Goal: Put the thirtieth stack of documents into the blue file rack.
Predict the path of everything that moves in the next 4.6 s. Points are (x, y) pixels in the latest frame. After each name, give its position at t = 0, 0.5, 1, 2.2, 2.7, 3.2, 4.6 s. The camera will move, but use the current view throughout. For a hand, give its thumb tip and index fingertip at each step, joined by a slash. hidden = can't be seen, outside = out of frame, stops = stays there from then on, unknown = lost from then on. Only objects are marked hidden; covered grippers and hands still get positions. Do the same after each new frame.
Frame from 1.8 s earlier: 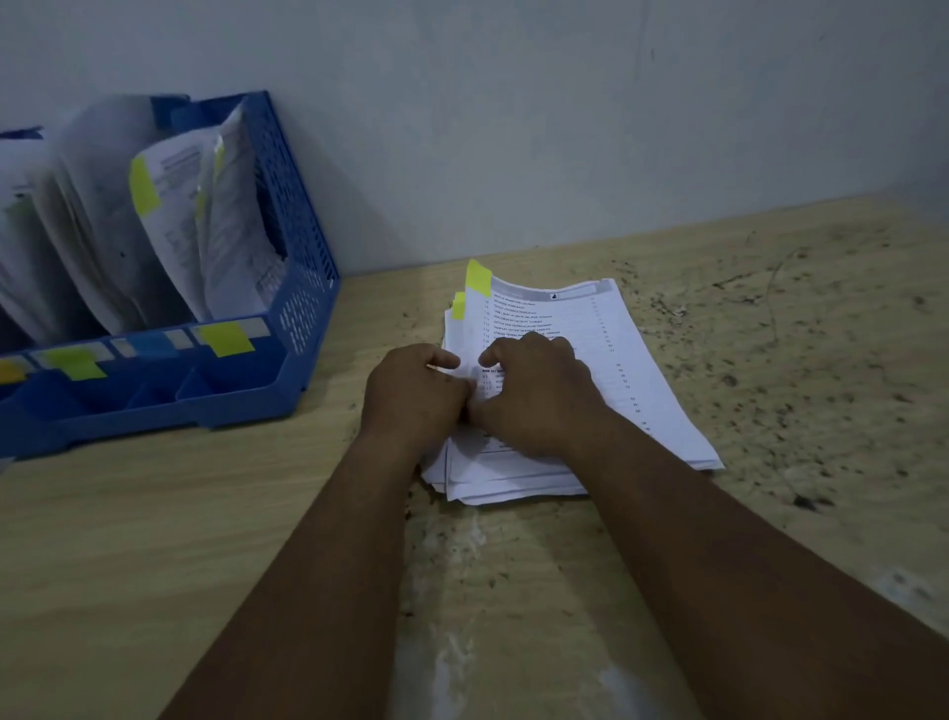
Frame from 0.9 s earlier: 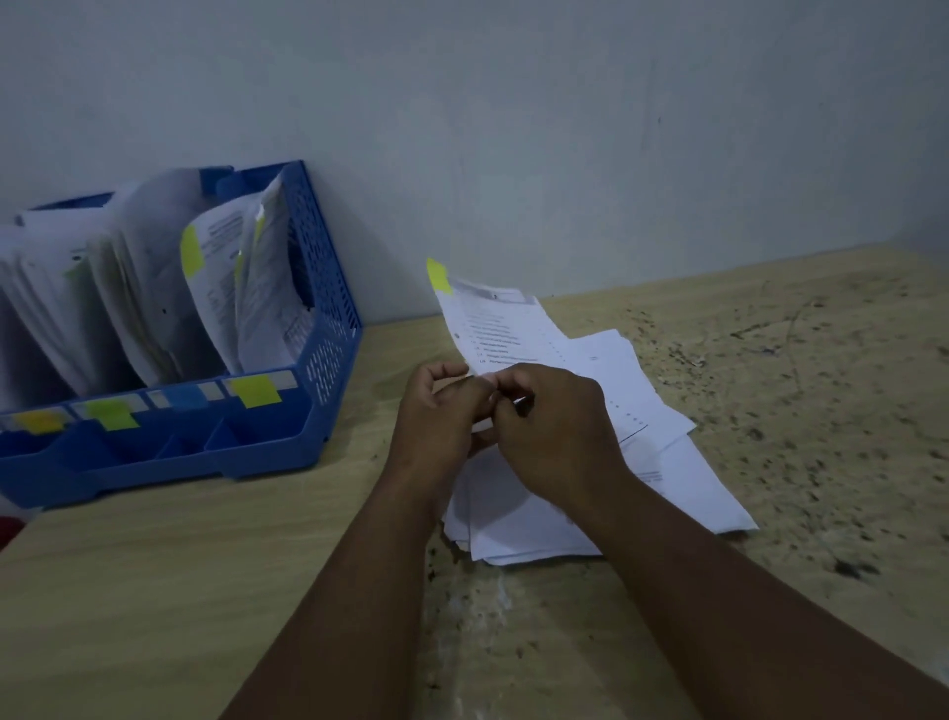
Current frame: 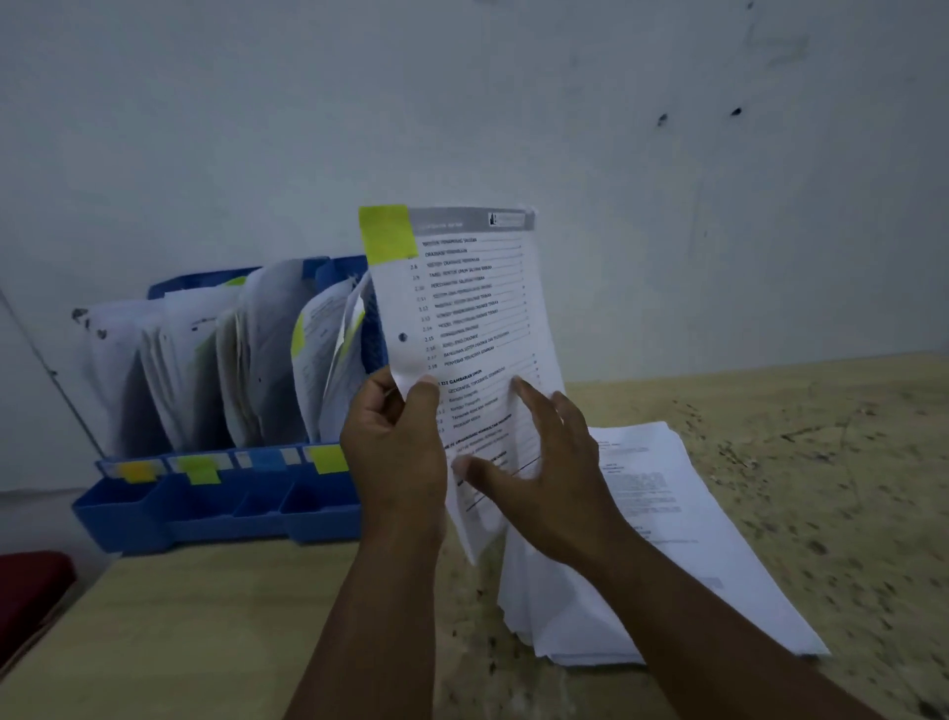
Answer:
table-of-contents document with yellow tab: (472, 364) (343, 267) (329, 300) (347, 325) (329, 326) (331, 334) (356, 368)
left hand: (427, 381)/(430, 366) (292, 292)/(286, 277) (296, 322)/(291, 311) (336, 388)/(343, 371) (317, 387)/(319, 383) (297, 371)/(313, 380) (447, 400)/(442, 416)
right hand: (459, 458)/(520, 374) (334, 368)/(347, 310) (310, 345)/(329, 330) (334, 335)/(328, 319) (294, 334)/(324, 306) (304, 351)/(313, 348) (457, 398)/(457, 395)

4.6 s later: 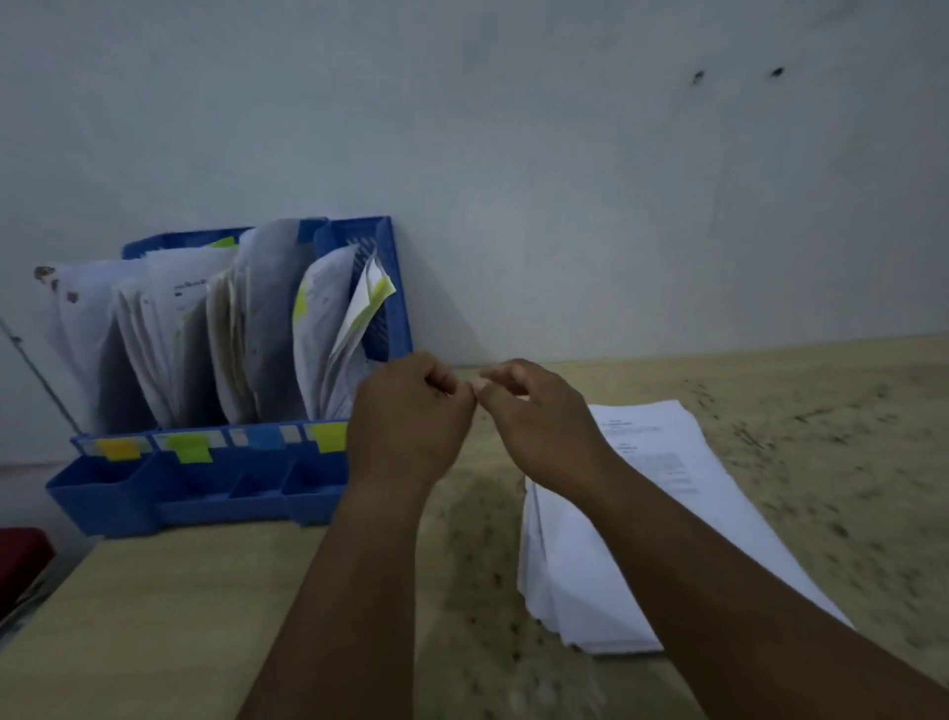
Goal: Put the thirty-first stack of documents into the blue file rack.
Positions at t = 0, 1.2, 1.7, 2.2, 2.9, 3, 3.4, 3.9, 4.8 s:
typed text document with yellow tab: (660, 505) (657, 511) (652, 489) (606, 438) (488, 350) (475, 332) (405, 262) (346, 283) (292, 276)
left hand: (467, 378)/(461, 395) (556, 475)/(559, 464) (562, 466)/(560, 446) (557, 430)/(572, 433) (443, 371)/(451, 362) (432, 346)/(439, 341) (376, 280)/(384, 276) (322, 295)/(321, 294) (246, 270)/(233, 275)
right hand: (478, 375)/(475, 372) (552, 498)/(570, 458) (558, 488)/(558, 471) (565, 467)/(544, 456) (504, 421)/(516, 373) (487, 399)/(494, 355) (390, 313)/(378, 292) (331, 313)/(314, 323) (278, 398)/(308, 310)

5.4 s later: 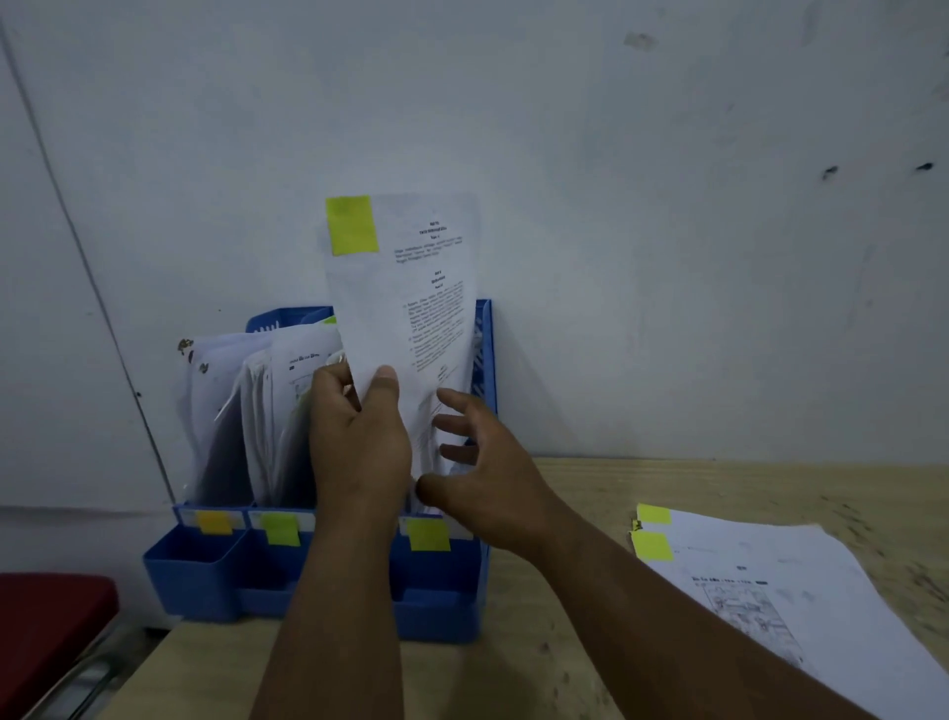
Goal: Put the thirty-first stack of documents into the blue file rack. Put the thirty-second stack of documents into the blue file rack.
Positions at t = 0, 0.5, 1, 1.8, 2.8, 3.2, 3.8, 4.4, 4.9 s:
typed text document with yellow tab: (418, 349) (441, 381) (442, 391) (415, 374) (434, 395) (435, 409) stops
comic picture worksheet with yellow tab: (786, 624) (786, 624) (786, 624) (786, 624) (786, 624) (786, 624) (786, 624) (786, 624) (791, 662)
left hand: (379, 364)/(372, 352) (415, 429)/(416, 466) (413, 446)/(405, 487) (406, 430)/(411, 458) (412, 412)/(415, 435) (397, 443)/(400, 442) (545, 404)/(518, 410) (702, 637)/(700, 605) (701, 633)/(688, 594)
right hand: (406, 487)/(438, 390) (390, 468)/(426, 389) (417, 478)/(438, 398) (407, 489)/(419, 431) (418, 460)/(417, 462) (413, 486)/(421, 490) (545, 513)/(555, 465) (719, 660)/(733, 610) (718, 670)/(764, 685)

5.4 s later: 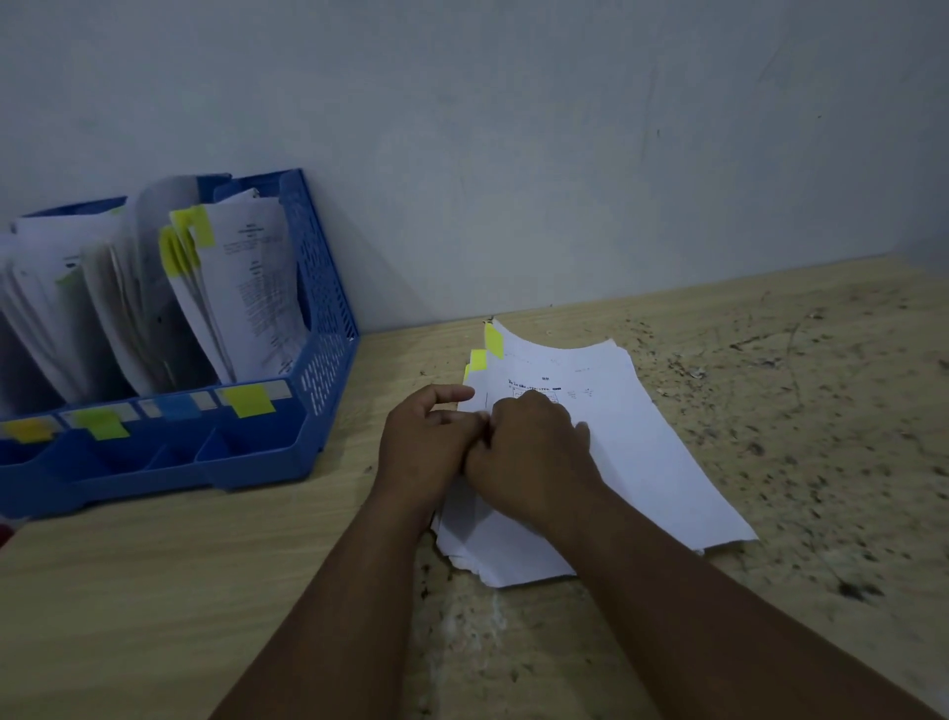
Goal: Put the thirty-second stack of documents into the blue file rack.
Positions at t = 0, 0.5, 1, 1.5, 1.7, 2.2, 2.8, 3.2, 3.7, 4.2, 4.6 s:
comic picture worksheet with yellow tab: (593, 442) (530, 390) (458, 344) (377, 274) (342, 238) (291, 219) (277, 242) (270, 246) (241, 239) (200, 219) (197, 216)
left hand: (487, 415)/(476, 392) (453, 383)/(473, 395) (386, 340)/(393, 338) (293, 262)/(295, 285) (229, 217)/(233, 237) (205, 194)/(199, 198) (237, 279)/(245, 286) (213, 263)/(228, 262) (192, 266)/(205, 285) (163, 256)/(183, 260) (193, 295)/(203, 273)
right hand: (483, 435)/(494, 445) (452, 419)/(453, 406) (424, 443)/(470, 344) (393, 324)/(458, 257) (408, 280)/(466, 232) (303, 264)/(297, 253) (266, 305)/(272, 297) (269, 320)/(280, 271) (263, 323)/(279, 298) (177, 241)/(235, 268) (131, 275)/(207, 253)

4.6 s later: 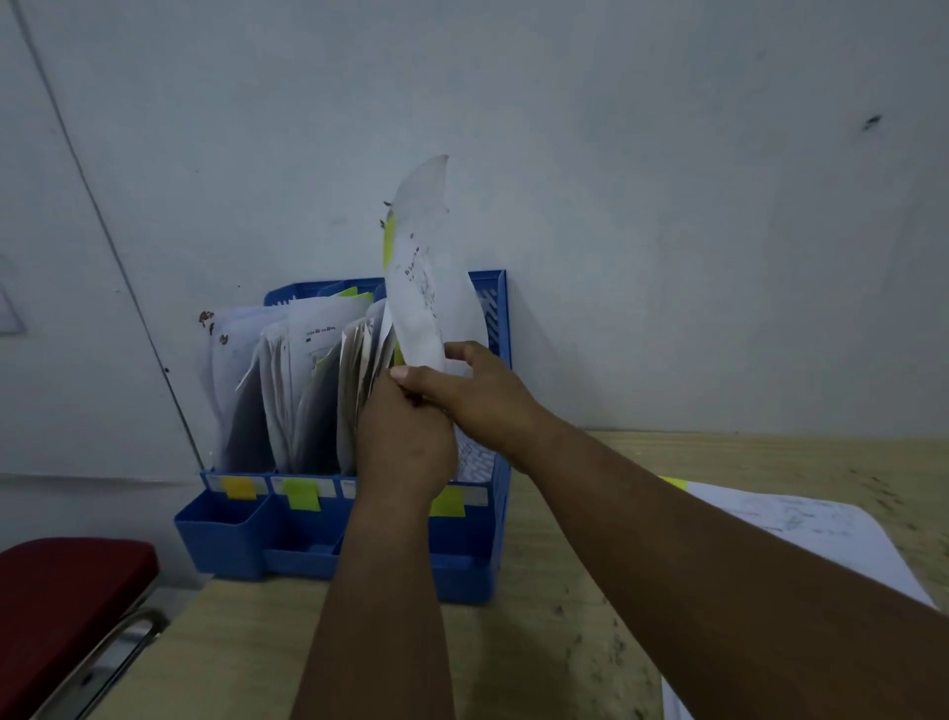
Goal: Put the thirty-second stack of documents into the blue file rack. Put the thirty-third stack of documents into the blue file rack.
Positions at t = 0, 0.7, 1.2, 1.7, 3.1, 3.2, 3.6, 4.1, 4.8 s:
comic picture worksheet with yellow tab: (430, 312) (462, 341) (465, 358) (451, 358) (477, 401) stops
worksheet with row of boxes and yellow tab: (816, 542) (816, 542) (816, 542) (816, 542) (816, 542) (816, 542) (816, 542) (816, 542) outside
left hand: (426, 391)/(436, 369) (456, 357)/(477, 364) (436, 373)/(414, 367) (427, 371)/(401, 353) (705, 605)/(685, 574) (707, 621)/(691, 590) (690, 603)/(684, 585) (687, 600)/(684, 589) (696, 611)/(693, 599)
right hand: (390, 369)/(432, 346) (437, 418)/(441, 412) (422, 413)/(444, 410) (421, 426)/(430, 444) (717, 643)/(735, 620) (733, 653)/(739, 620) outside/(697, 615) outside/(701, 647) outside/(722, 687)

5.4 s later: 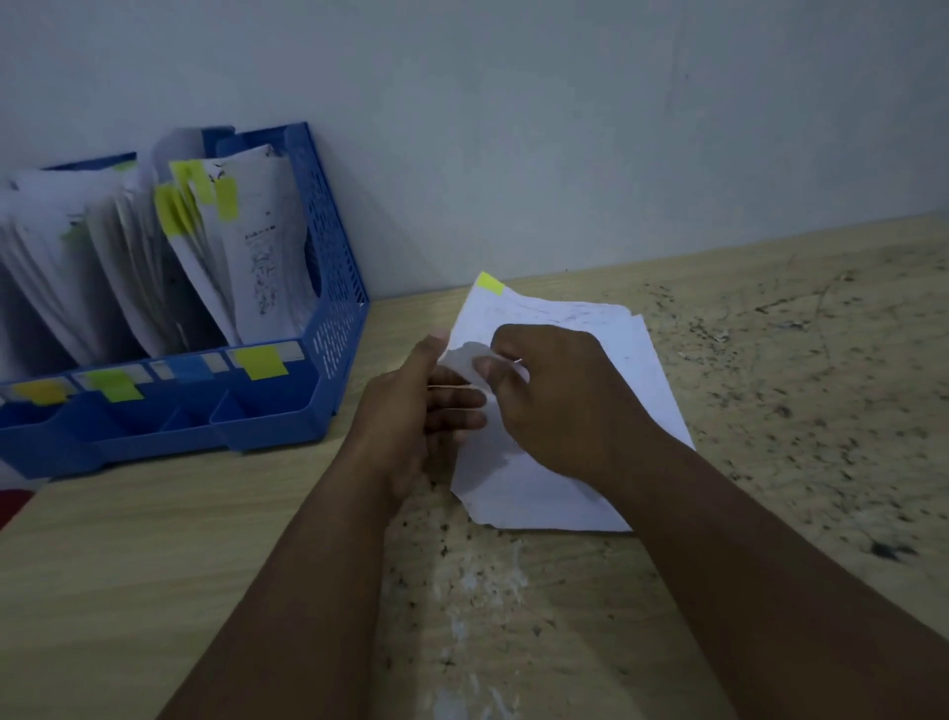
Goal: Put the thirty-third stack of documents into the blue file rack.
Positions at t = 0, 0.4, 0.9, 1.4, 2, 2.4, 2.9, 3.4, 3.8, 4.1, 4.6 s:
worksheet with row of boxes and yellow tab: (556, 356) (473, 381) (431, 300) (317, 131) (260, 149) (246, 152) (256, 178) (242, 209) (239, 220) (242, 231) (244, 236)
left hand: (448, 334)/(473, 377) (420, 358)/(435, 346) (397, 315)/(402, 285) (264, 163)/(276, 165) (242, 195)/(246, 180) (254, 253)/(258, 236) (255, 257)/(252, 240) (207, 206)/(216, 218) (185, 214)/(196, 245) (188, 224)/(191, 275) (189, 225)/(180, 229)
right hand: (487, 356)/(512, 385) (413, 423)/(431, 402) (424, 333)/(453, 279) (318, 161)/(296, 176) (144, 156)/(223, 159) (210, 151)/(214, 107) (231, 188)/(222, 188) (227, 314)/(222, 278) (233, 316)/(256, 309) (230, 322)/(257, 312) (212, 322)/(244, 304)

